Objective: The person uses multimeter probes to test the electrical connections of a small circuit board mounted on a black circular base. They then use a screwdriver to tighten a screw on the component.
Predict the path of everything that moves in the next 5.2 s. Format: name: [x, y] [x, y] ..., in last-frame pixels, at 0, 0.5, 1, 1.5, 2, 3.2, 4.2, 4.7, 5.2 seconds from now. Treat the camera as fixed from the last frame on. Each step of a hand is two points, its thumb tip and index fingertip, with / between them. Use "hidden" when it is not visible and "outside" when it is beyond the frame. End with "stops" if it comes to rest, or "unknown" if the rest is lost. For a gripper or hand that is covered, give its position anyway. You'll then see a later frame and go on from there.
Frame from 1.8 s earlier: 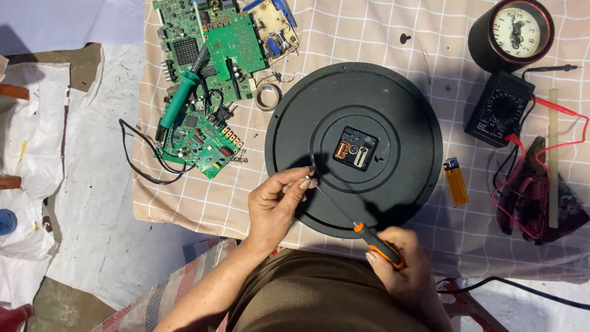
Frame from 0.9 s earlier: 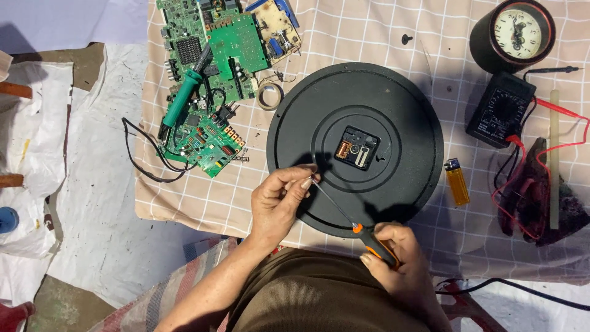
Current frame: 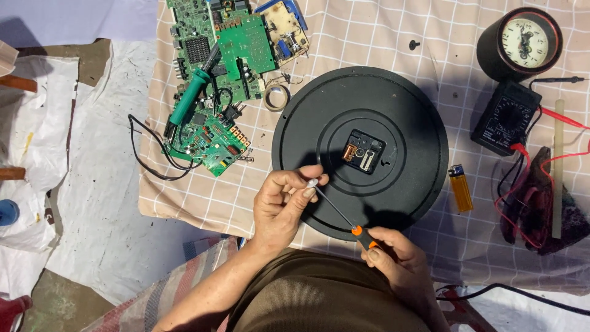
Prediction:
orange and black screwdriver: [357, 231] [362, 229] [365, 234] [371, 239] [369, 234] [450, 208] [446, 204] [444, 203] [443, 200]
small white clock gear: [313, 184] [318, 185] [319, 188] [323, 191] [311, 187] [356, 163] [370, 153] [365, 155] [366, 153]
left hand: [310, 191]/[303, 186] [312, 192]/[310, 184] [309, 193]/[311, 187] [313, 195]/[315, 192] [306, 188]/[304, 185] [350, 168]/[347, 165] [367, 156]/[364, 153] [358, 157]/[359, 153] [360, 152]/[359, 150]
right hand: [372, 253]/[364, 234] [374, 253]/[377, 234] [380, 254]/[374, 241] [387, 258]/[382, 245] [384, 253]/[383, 240] [463, 238]/[460, 220] [460, 232]/[457, 216] [457, 231]/[455, 214] [456, 227]/[456, 211]

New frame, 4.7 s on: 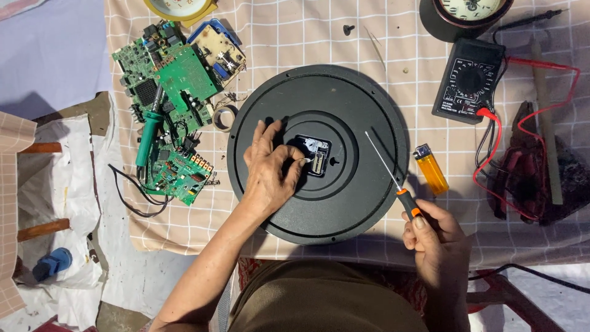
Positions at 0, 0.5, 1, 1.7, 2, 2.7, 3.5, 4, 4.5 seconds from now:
orange and black screwdriver: [402, 192] [400, 189] [404, 188] [350, 209] [342, 213] [492, 177] [348, 200] [504, 140] [540, 148]
left hand: [300, 164]/[300, 160] [303, 158]/[301, 156] [298, 163]/[300, 161] [195, 198]/[200, 203] [188, 210]/[191, 212] [194, 214]/[191, 211] [186, 200]/[183, 192] [242, 239]/[240, 224] [245, 217]/[242, 205]
right hand: [418, 220]/[416, 202] [417, 217]/[417, 198] [421, 215]/[418, 198] [364, 236]/[356, 223] [352, 242]/[347, 226] [477, 218]/[470, 216] [359, 230]/[350, 214] [498, 163]/[477, 184] [537, 196]/[507, 186]

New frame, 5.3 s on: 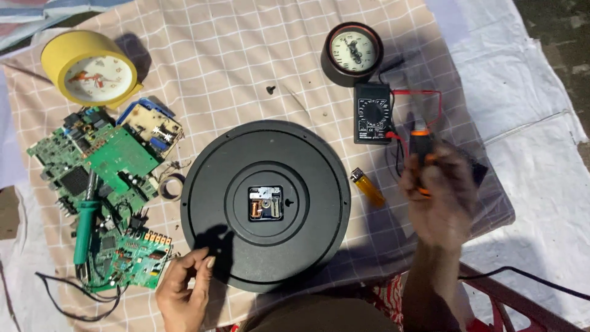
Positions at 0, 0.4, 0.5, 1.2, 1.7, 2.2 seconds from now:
orange and black screwdriver: [420, 136] [331, 109] [328, 108] [307, 122] [285, 137] [285, 137]
small black plastic knob: [271, 89] [271, 89] [271, 89] hidden hidden [269, 293]
left hand: [210, 264]/[205, 252] [210, 272]/[205, 261] [210, 272]/[205, 261] [201, 280]/[199, 270] [211, 292]/[213, 271] [258, 295]/[261, 288]
right hand: [425, 170]/[432, 149] [340, 133]/[337, 118] [335, 130]/[331, 115] [273, 93]/[270, 96] [228, 254]/[221, 244] [257, 306]/[251, 303]

